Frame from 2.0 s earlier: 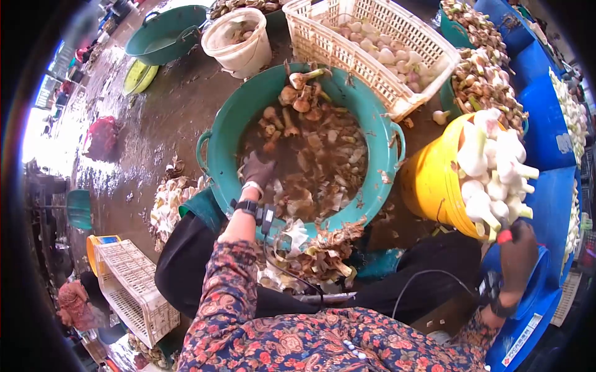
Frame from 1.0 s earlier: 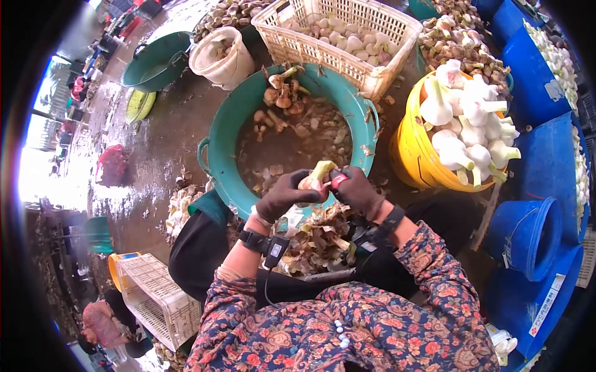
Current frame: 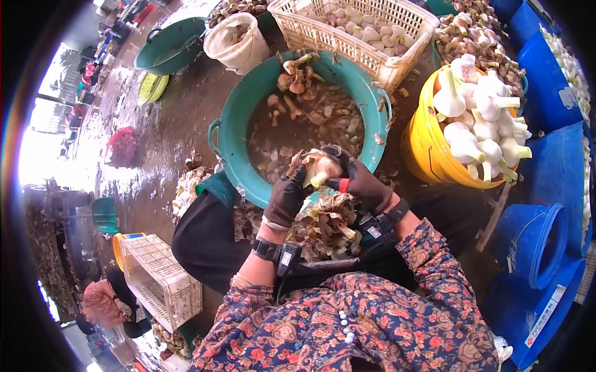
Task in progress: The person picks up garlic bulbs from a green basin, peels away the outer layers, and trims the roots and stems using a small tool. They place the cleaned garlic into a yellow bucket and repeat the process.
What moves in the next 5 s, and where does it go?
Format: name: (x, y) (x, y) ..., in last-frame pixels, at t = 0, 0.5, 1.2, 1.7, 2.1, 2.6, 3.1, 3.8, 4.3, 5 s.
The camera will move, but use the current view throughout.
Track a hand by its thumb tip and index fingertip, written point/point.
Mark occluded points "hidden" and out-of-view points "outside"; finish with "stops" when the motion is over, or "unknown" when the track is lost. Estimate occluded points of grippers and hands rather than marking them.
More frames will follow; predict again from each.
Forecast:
small knife with red band: (339, 184) (361, 152) (362, 149) (342, 168) (336, 174) (341, 173) (355, 153) (355, 152) (342, 166) (342, 165)
garlic bulb: (322, 168) (341, 159) (340, 156) (322, 173) (317, 181) (326, 182) (339, 163) (342, 165) (339, 182) (341, 182)
left hand: (312, 177)/(311, 161) (307, 190)/(307, 173) (320, 218)/(311, 199) (329, 179)/(318, 158) (302, 172)/(327, 175) (320, 170)/(326, 163) (329, 229)/(327, 218) (330, 219)/(327, 212) (330, 193)/(327, 180) (332, 190)/(332, 179)
right hand: (329, 183)/(322, 154) (355, 146)/(350, 149) (354, 143)/(349, 146) (334, 163)/(329, 166) (332, 170)/(330, 168) (329, 168)/(323, 158) (349, 147)/(346, 144) (348, 146)/(347, 149) (333, 163)/(334, 163) (334, 160)/(337, 162)

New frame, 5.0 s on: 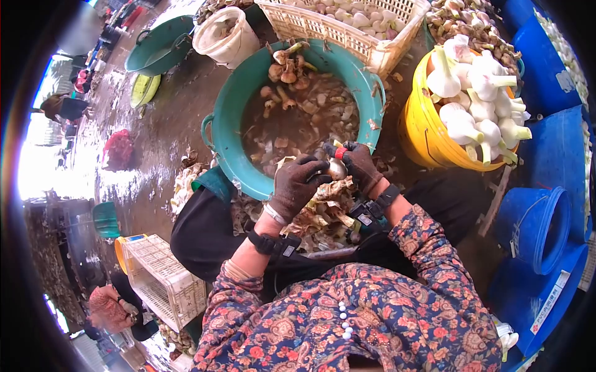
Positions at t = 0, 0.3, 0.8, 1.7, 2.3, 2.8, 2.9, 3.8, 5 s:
small knife with red band: (336, 152) (335, 156) (335, 154) (335, 152) (331, 166) (334, 158) (332, 162) (354, 148) (430, 160)
garlic bulb: (335, 168) (334, 171) (327, 161) (324, 166) (307, 174) (316, 173) (317, 181) (331, 149) (482, 105)
left hand: (326, 178)/(326, 165) (326, 183)/(320, 177) (315, 169)/(318, 176) (314, 170)/(306, 154) (320, 188)/(318, 168) (321, 182)/(312, 153) (318, 185)/(313, 162) (312, 191)/(302, 191) (269, 126)/(254, 124)
right hand: (328, 147)/(331, 148) (326, 151)/(335, 156) (327, 147)/(331, 148) (329, 145)/(330, 145) (320, 162)/(320, 170) (322, 155)/(318, 149) (322, 157)/(317, 152) (339, 157)/(329, 147) (418, 128)/(428, 110)

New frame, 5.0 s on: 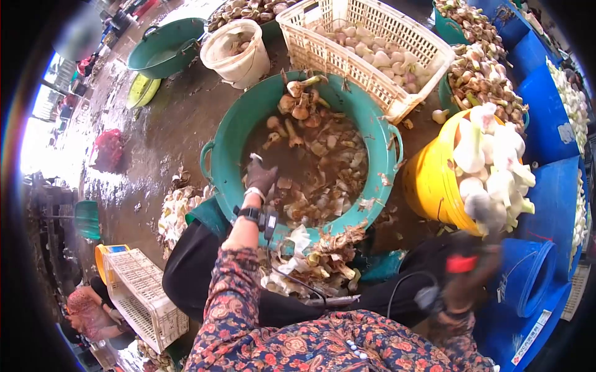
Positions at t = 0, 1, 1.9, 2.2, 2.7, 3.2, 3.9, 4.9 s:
small knife with red band: (460, 260) (353, 204) (344, 220) (352, 221) (338, 227) (334, 245) (354, 209) (338, 208)
small garlic bulb: hidden hidden (329, 226) (329, 222) (321, 232) (309, 229) (336, 219) hidden
garlic bulb: hidden (294, 151) (294, 151) (294, 151) (294, 151) (294, 151) (294, 151) (323, 210)
left hand: (276, 166)/(258, 160) (322, 183)/(324, 180) (335, 243)/(330, 216) (326, 240)/(326, 218) (328, 240)/(324, 223) (302, 222)/(311, 221) (295, 212)/(292, 217) (339, 230)/(332, 204)
right hand: (457, 230)/(467, 211) (348, 196)/(344, 206) (339, 215)/(337, 221) (346, 212)/(341, 226) (328, 226)/(329, 227) (327, 242)/(326, 224) (349, 205)/(343, 203) (336, 204)/(343, 211)

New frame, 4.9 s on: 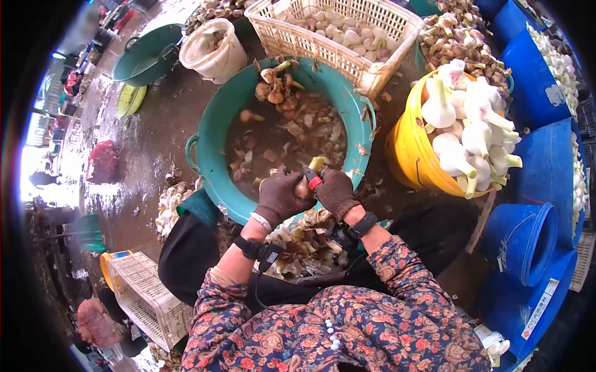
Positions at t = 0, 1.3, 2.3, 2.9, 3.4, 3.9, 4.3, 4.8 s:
small knife with red band: (313, 179) (322, 189) (332, 173) (479, 129) (524, 107) (530, 138) (313, 199) (305, 169)
garlic bulb: (304, 186) (308, 196) (316, 187) (477, 105) hidden hidden hidden hidden
garlic bulb: (247, 115) (247, 115) (247, 115) (267, 129) (294, 157) (317, 211) (290, 224) (271, 197)
left hand: (314, 200)/(305, 175) (288, 196)/(292, 199) (265, 214)/(261, 209) (268, 133)/(264, 131) (288, 155)/(293, 148) (319, 209)/(314, 180) (313, 220)/(296, 190) (289, 199)/(285, 175)
right hand: (310, 175)/(320, 182) (310, 185)/(299, 181) (318, 183)/(315, 171) (472, 110)/(482, 98) (525, 104)/(523, 100) (521, 129)/(514, 129) (304, 192)/(317, 197) (297, 164)/(285, 196)

